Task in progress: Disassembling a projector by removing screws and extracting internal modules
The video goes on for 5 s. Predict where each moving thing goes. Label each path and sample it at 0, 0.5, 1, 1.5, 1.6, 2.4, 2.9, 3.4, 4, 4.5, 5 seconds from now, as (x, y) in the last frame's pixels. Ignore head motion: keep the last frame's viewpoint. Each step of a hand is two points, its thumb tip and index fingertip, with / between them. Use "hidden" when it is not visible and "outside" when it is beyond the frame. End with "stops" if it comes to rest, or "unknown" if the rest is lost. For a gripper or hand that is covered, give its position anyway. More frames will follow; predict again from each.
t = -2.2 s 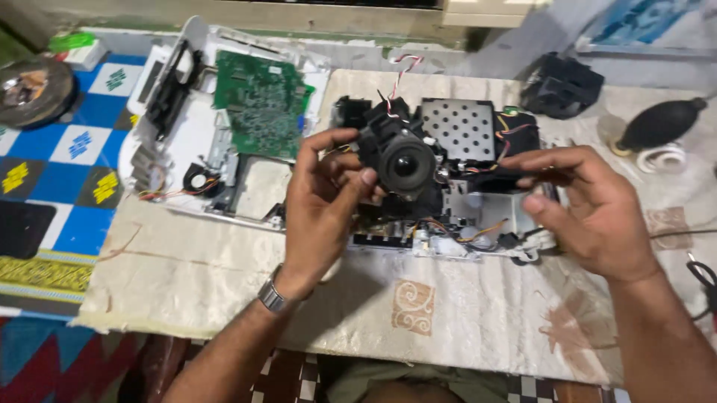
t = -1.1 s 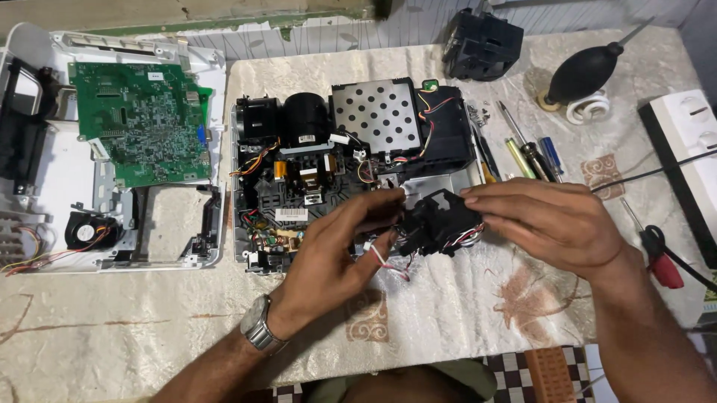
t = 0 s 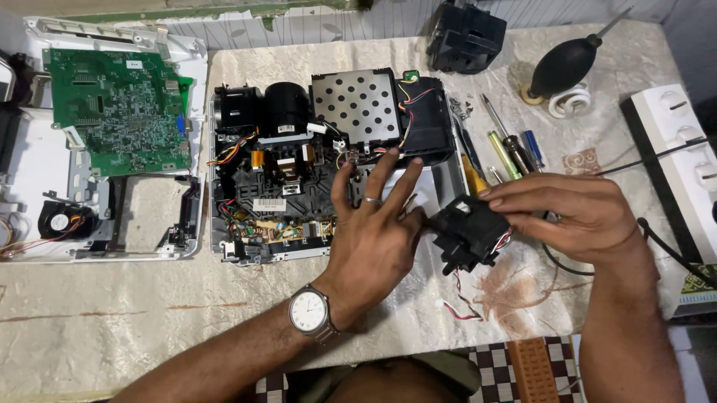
black lens module with wires: (468, 233) (436, 262) (431, 263) (427, 265) (424, 264) stops
left hand: (416, 229)/(413, 232) (414, 236)/(410, 224) (413, 241)/(424, 221) (398, 240)/(410, 230) (396, 237)/(410, 232) (406, 247)/(397, 254) (411, 237)/(412, 247) (402, 234)/(425, 241) (396, 240)/(407, 247) (400, 243)/(397, 256) (414, 247)/(405, 250)
right hand: (500, 224)/(496, 205) (469, 256)/(466, 242) (457, 252)/(456, 238) (458, 256)/(456, 245) (462, 262)/(452, 248) (461, 259)/(455, 250) (458, 258)/(453, 245) (453, 259)/(447, 248) (451, 261)/(447, 251) (455, 257)/(457, 240) (448, 264)/(448, 247)

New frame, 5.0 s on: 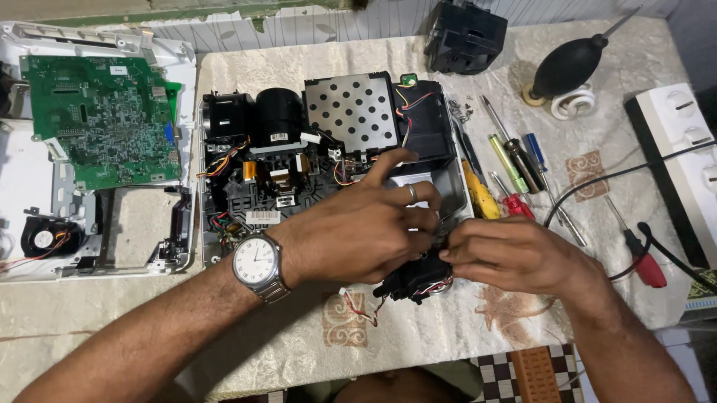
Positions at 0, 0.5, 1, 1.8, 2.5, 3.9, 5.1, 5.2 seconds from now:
black lens module with wires: (419, 275) (424, 268) (433, 266) (413, 259) (419, 256) (411, 255) (419, 270) (419, 270)
left hand: (413, 259)/(404, 262) (419, 257)/(400, 255) (420, 260)/(397, 271) (380, 235)/(388, 217) (367, 270)/(416, 224) (341, 261)/(377, 231) (348, 305)/(412, 236) (341, 303)/(408, 238)
right hand: (449, 274)/(449, 258) (450, 270)/(452, 256) (446, 273)/(462, 261) (454, 268)/(458, 254) (460, 264)/(456, 246) (454, 266)/(454, 247) (490, 144)/(489, 136) (474, 128)/(477, 122)

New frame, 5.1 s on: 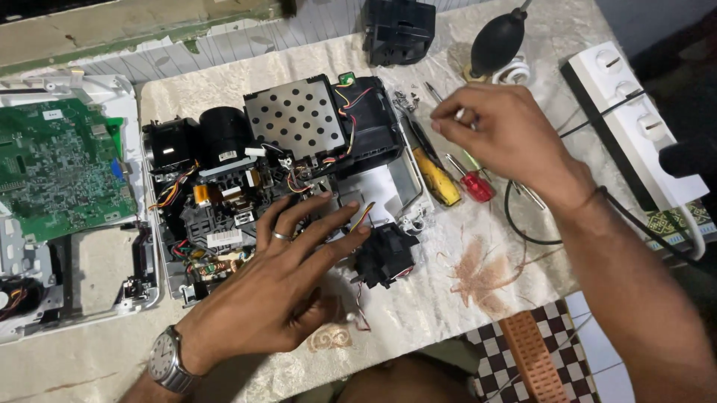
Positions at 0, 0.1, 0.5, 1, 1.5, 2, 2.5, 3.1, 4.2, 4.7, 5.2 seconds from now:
long yellow-handled screwdriver: (422, 159) (422, 159) (422, 159) (422, 159) (422, 159) (422, 159) (423, 161) (540, 186) (550, 205) (562, 179) (604, 218)
small screw: hidden hidden hidden hidden (445, 129) (409, 247) (395, 223) (376, 189) (367, 179) (377, 181) (406, 206)
left hand: (321, 308)/(368, 230) (314, 307)/(364, 232) (297, 292)/(341, 226) (298, 277)/(343, 220) (363, 272)/(384, 231) (404, 259)/(410, 249) (382, 224)/(378, 237) (367, 192)/(380, 185) (358, 180)/(380, 175) (369, 183)/(387, 174) (394, 205)/(389, 188)
right hand: (435, 128)/(433, 121) (420, 114)/(422, 109) (414, 107)/(412, 104) (413, 113)/(410, 108) (465, 146)/(454, 134) (411, 264)/(421, 240) (449, 204)/(452, 178) (603, 189)/(625, 182) (664, 236)/(685, 194) (518, 188)/(532, 158) (471, 216)/(446, 203)

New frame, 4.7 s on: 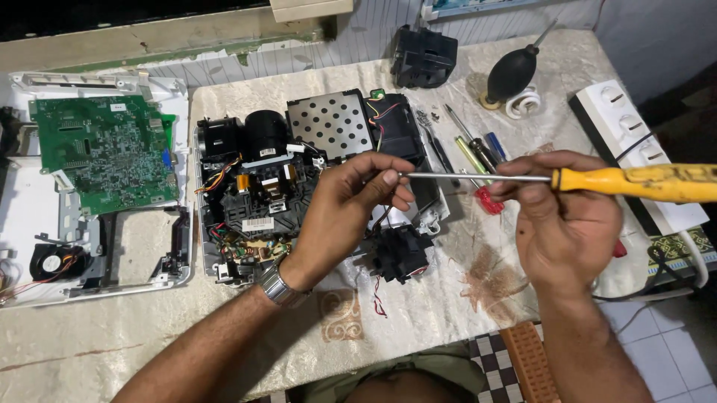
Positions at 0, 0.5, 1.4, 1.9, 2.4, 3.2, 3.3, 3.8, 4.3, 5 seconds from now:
black lens module with wires: (400, 252) (400, 252) (418, 252) (414, 245) (407, 249) (412, 249) stops
long yellow-handled screwdriver: (566, 179) (602, 213) (628, 207) (604, 210) (571, 220) (553, 227) (552, 229) (553, 238) (555, 237) (545, 246)
small screw: (403, 175) (428, 197) (452, 204) (444, 211) (424, 230) hidden hidden hidden hidden hidden
left hand: (396, 176)/(412, 170) (417, 195)/(414, 180) (427, 267)/(407, 234) (422, 271)/(396, 244) (412, 263)/(396, 238) (409, 256)/(383, 261) (411, 254)/(378, 265) (416, 248)/(389, 243) (414, 243)/(396, 228) (416, 242)/(391, 236)
right hand: (527, 184)/(541, 161) (485, 208)/(463, 198) (507, 207)/(489, 209) (499, 210)/(474, 218) (465, 225)/(443, 236) (459, 234)/(446, 239) (460, 237)/(447, 242) (461, 238)/(448, 240) (461, 234)/(448, 238) (457, 236)/(442, 236)

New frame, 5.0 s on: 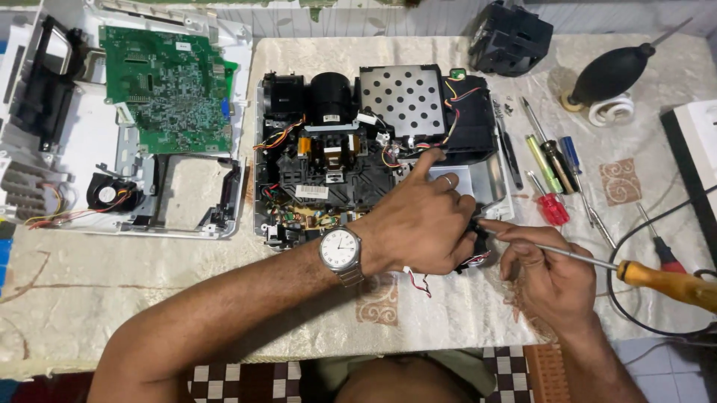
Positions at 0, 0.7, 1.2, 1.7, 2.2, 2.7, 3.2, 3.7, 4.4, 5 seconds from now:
long yellow-handled screwdriver: (631, 272) (598, 302) (592, 306) (600, 298) (605, 299) (602, 284) (586, 316) (590, 307) (605, 268) (605, 271)
left hand: (477, 241)/(447, 229) (474, 237)/(443, 227) (475, 237)/(441, 234) (474, 239)/(450, 223) (465, 234)/(445, 222) (469, 232)/(446, 220) (470, 245)/(451, 233) (469, 239)/(453, 229) (459, 236)/(445, 228) (468, 225)/(442, 225)
right hand: (525, 242)/(505, 239) (509, 256)/(492, 237) (490, 247)/(492, 234) (485, 235)/(493, 236) (505, 243)/(495, 235) (506, 243)/(495, 240) (501, 254)/(489, 252) (500, 244)/(498, 253) (496, 232)/(504, 236) (519, 241)/(505, 234)

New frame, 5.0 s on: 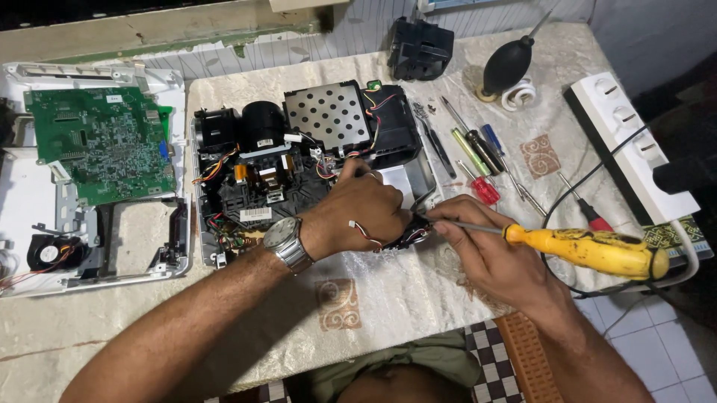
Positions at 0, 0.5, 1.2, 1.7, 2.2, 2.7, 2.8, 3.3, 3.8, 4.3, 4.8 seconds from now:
long yellow-handled screwdriver: (516, 235) (522, 242) (503, 242) (498, 242) (501, 232) (535, 210) (539, 186) (535, 208) (520, 229) (504, 231) (478, 241)
left hand: (404, 218)/(385, 223) (400, 230)/(393, 226) (403, 224)/(387, 227) (404, 225)/(385, 225) (400, 226)/(387, 226) (404, 224)/(386, 225) (405, 218)/(374, 232) (404, 220)/(378, 231) (405, 222)/(378, 231) (405, 222)/(375, 233) (393, 225)/(368, 235)
right hand: (442, 223)/(431, 220) (445, 231)/(436, 223) (436, 222)/(425, 226) (425, 220)/(429, 218) (419, 222)/(427, 211) (457, 206)/(465, 192) (470, 204)/(478, 191) (543, 196)/(553, 191) (515, 212)/(646, 203) (496, 231)/(547, 205) (494, 260)/(543, 237)

